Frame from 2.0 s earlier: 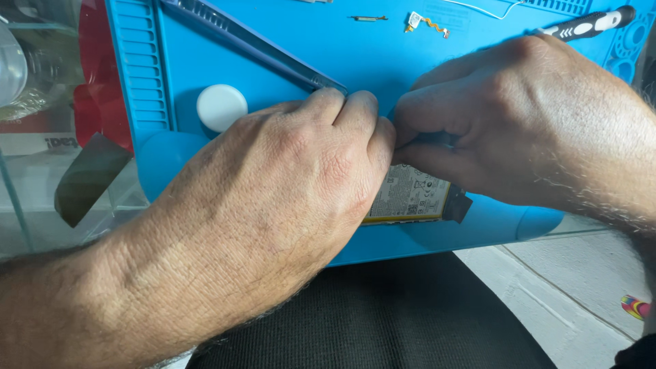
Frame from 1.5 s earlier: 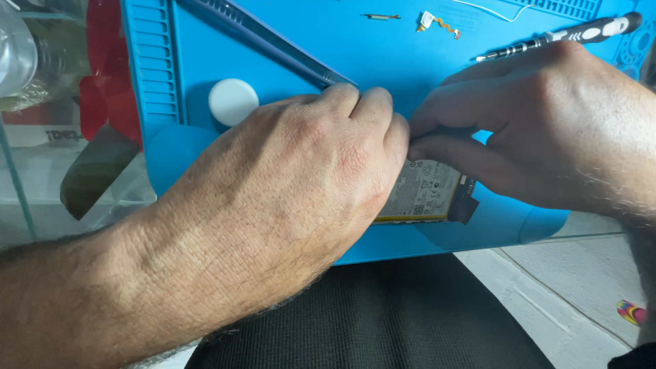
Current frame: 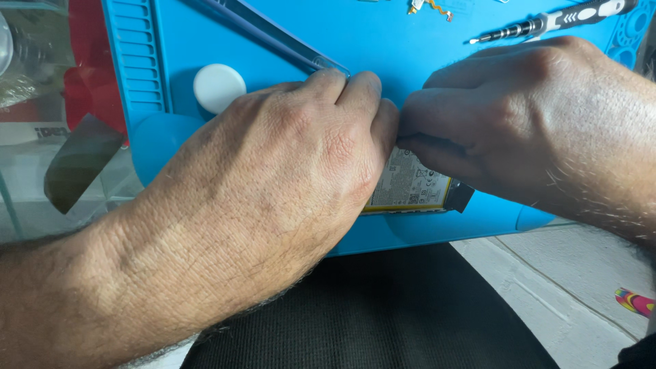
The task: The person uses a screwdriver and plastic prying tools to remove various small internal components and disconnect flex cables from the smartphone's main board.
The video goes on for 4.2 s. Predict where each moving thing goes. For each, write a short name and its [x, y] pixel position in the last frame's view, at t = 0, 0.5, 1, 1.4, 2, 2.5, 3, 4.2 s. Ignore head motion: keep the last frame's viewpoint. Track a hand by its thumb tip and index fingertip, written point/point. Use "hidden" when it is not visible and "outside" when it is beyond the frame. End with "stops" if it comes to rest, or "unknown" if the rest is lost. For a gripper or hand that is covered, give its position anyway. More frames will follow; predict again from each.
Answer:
flat white plastic pry tool: hidden [531, 44] hidden hidden hidden [556, 42] [495, 72] [519, 65]
left hand: [319, 157]/[344, 153] [324, 149]/[356, 157] [360, 168]/[360, 193] [354, 168]/[363, 188] [350, 168]/[361, 187] [343, 168]/[358, 192] [366, 177]/[380, 179] [358, 219]/[466, 151]
right hand: [415, 128]/[449, 137] [413, 136]/[420, 132] [416, 127]/[435, 132] [430, 111]/[472, 138] [447, 113]/[469, 140] [440, 121]/[478, 142] [529, 97]/[506, 78] [512, 12]/outside

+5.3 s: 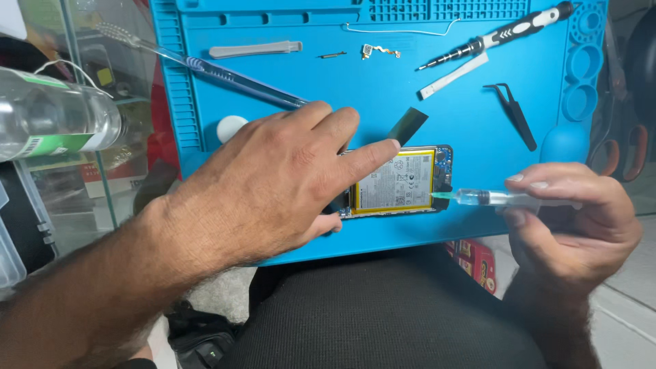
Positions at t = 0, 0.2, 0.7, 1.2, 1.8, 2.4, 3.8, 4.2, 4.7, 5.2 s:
clear syringe with green needle hub: [507, 199] [509, 189] [561, 197] [519, 181] [494, 165] [493, 169] [494, 164] [494, 164] [513, 166] [519, 162]
right hand: [508, 201]/[537, 190] [514, 201]/[544, 175] [588, 223]/[583, 191] [535, 200]/[581, 159] [505, 186]/[553, 145] [507, 189]/[553, 150] [509, 181]/[552, 144] [512, 180]/[553, 144] [537, 182]/[574, 143] [540, 175]/[576, 140]

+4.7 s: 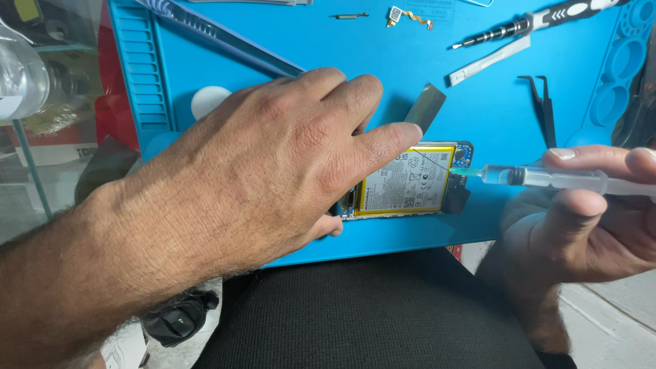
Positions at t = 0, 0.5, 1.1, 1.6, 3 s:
clear syringe with green needle hub: [559, 179] [563, 174] [573, 174] [581, 174] [585, 204]
right hand: [583, 200]/[629, 157] [586, 192]/[629, 153] [597, 194]/[640, 156] [606, 193]/[649, 153] [611, 229]/[652, 189]

